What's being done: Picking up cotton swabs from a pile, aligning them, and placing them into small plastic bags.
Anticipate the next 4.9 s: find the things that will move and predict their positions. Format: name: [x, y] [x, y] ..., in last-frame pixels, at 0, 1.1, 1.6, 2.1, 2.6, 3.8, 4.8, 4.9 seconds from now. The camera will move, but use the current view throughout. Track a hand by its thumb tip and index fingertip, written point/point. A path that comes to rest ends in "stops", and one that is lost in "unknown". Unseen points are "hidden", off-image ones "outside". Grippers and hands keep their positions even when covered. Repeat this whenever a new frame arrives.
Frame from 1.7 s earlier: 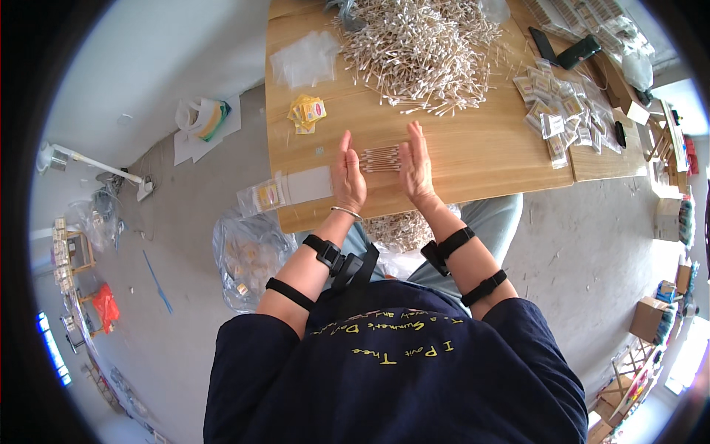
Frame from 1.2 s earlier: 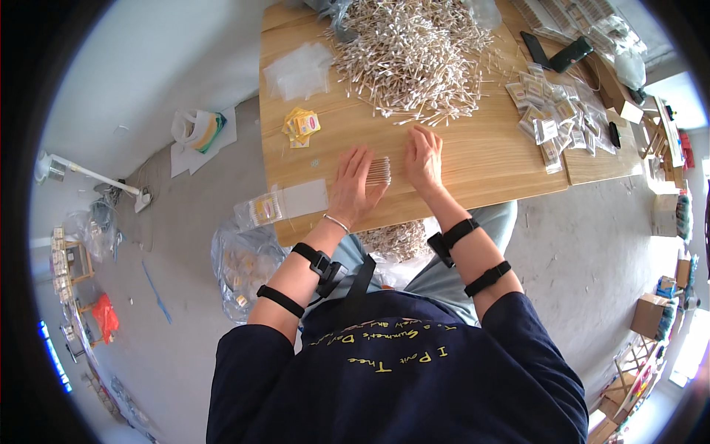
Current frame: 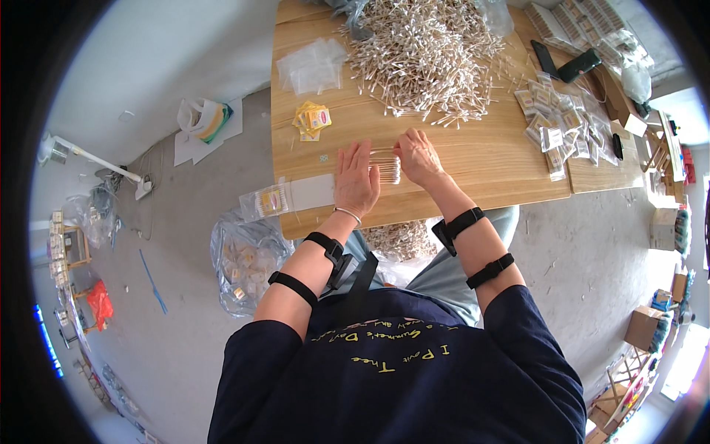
bunch of cotton swabs: [383, 169] [380, 172] [374, 172] [374, 172] [367, 171] [370, 169] [374, 165] [374, 165]
left hand: [375, 168]/[367, 142] [351, 154]/[350, 138] [344, 156]/[348, 140] [334, 154]/[341, 137] [338, 158]/[345, 142] [370, 184]/[366, 155] [369, 183]/[363, 162] [371, 188]/[367, 170]
right hand: [397, 152]/[398, 148] [401, 156]/[400, 138] [409, 163]/[410, 145] [400, 183]/[402, 161] [377, 167]/[387, 139] [383, 173]/[383, 168] [396, 180]/[398, 175] [396, 181]/[398, 177]

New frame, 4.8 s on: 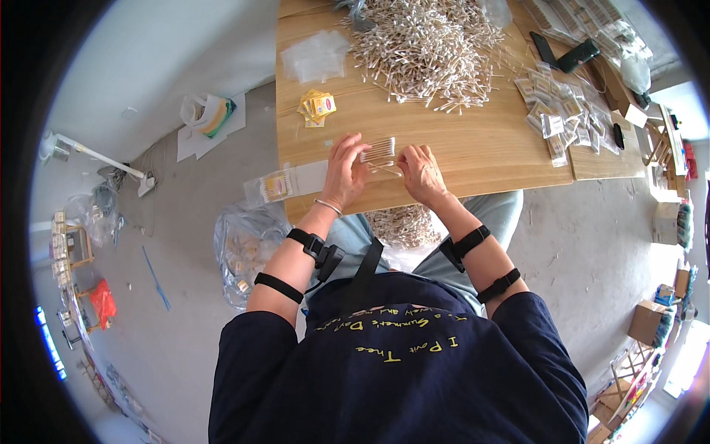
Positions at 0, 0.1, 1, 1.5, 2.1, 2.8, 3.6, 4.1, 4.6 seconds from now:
left hand: [373, 168]/[367, 148] [375, 173]/[372, 155] [373, 177]/[370, 170] [373, 172]/[370, 155] [361, 155]/[356, 139] [361, 145]/[359, 131] [353, 146]/[357, 131] [349, 148]/[355, 134] [339, 149]/[350, 134]
right hand: [400, 165]/[402, 161] [400, 166]/[402, 162] [391, 169]/[394, 165] [400, 184]/[401, 180] [368, 200]/[378, 157] [388, 162]/[399, 126] [388, 145]/[385, 131] [390, 142]/[384, 132] [400, 139]/[397, 124]

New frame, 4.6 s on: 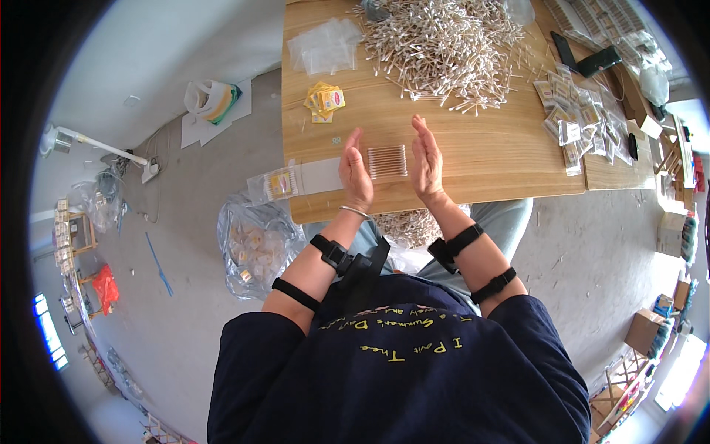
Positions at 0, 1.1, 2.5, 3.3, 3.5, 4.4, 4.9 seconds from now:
left hand: [348, 147]/[360, 130] [354, 149]/[363, 131] [384, 193]/[377, 168] [389, 185]/[377, 158] [389, 185]/[378, 157] [380, 175]/[374, 147] [392, 124]/[385, 112]
right hand: [413, 139]/[410, 123] [398, 162]/[409, 131] unknown

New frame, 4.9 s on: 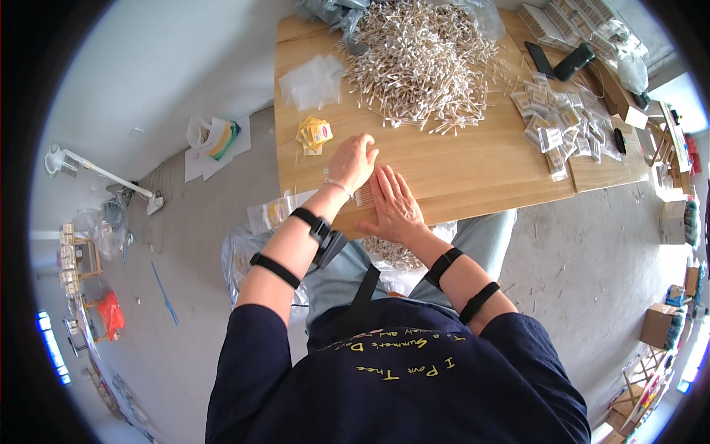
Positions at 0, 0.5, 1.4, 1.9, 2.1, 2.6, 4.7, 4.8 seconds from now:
left hand: [376, 152]/[369, 142] [373, 114]/[368, 115] [354, 179]/[355, 176] [349, 182]/[348, 166] [350, 181]/[353, 169] [341, 179]/[346, 164] [355, 206]/[356, 180] [355, 207]/[356, 180]

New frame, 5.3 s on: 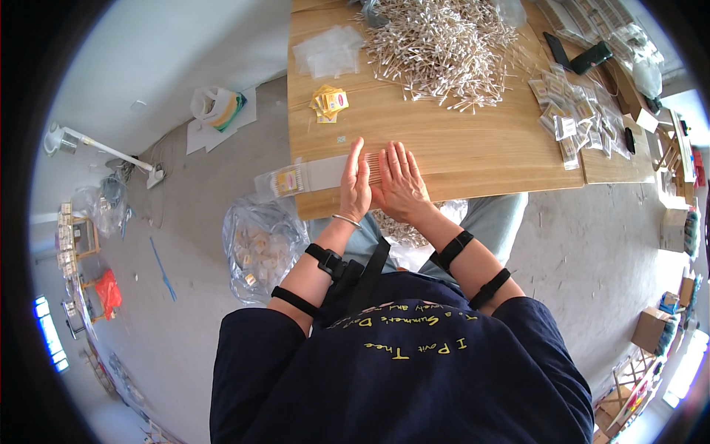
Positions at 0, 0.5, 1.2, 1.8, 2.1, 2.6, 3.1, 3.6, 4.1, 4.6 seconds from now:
bunch of cotton swabs: [375, 169] [365, 169] [335, 170] [314, 174] [305, 177] [292, 181] [295, 181] [284, 183] stops
left hand: [369, 163]/[363, 142] [348, 159]/[357, 142] [325, 158]/[329, 142] [285, 175]/[273, 162] [283, 168]/[288, 157] [261, 173]/[287, 157] [259, 176]/[287, 156] [259, 175]/[285, 154] [261, 177]/[285, 157] [278, 173]/[287, 161]
right hand: [371, 188]/[384, 152] [362, 190]/[376, 154] [335, 189]/[346, 154] [322, 195]/[331, 156] [317, 200]/[326, 160] [307, 199]/[317, 159] [312, 160]/[324, 134] unknown

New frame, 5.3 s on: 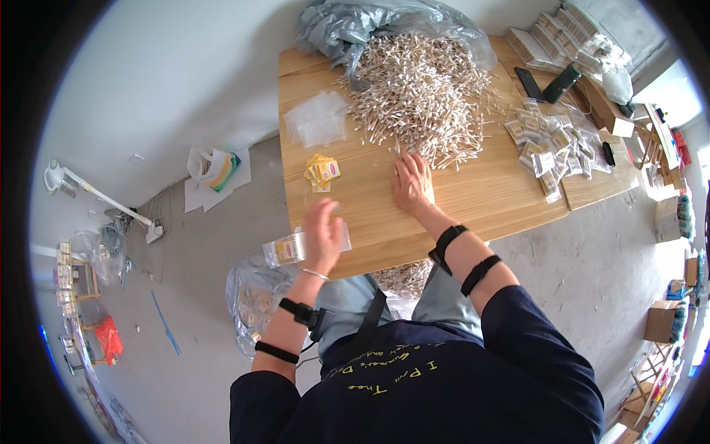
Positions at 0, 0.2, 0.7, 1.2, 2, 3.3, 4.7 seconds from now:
bunch of cotton swabs: [408, 159] [398, 187] [399, 196] [381, 200] [418, 193] [380, 212] [384, 208]
left hand: [336, 220]/[330, 202] [383, 226]/[381, 205] [386, 221]/[386, 209] [377, 214]/[374, 200] [381, 218]/[380, 215] [388, 219]/[371, 195] [385, 219]/[379, 205]
right hand: [395, 175]/[398, 157] [393, 207]/[393, 188] [410, 199]/[416, 185] [388, 210]/[388, 195] [429, 198]/[428, 195] [396, 206]/[390, 199] [390, 205]/[398, 204]

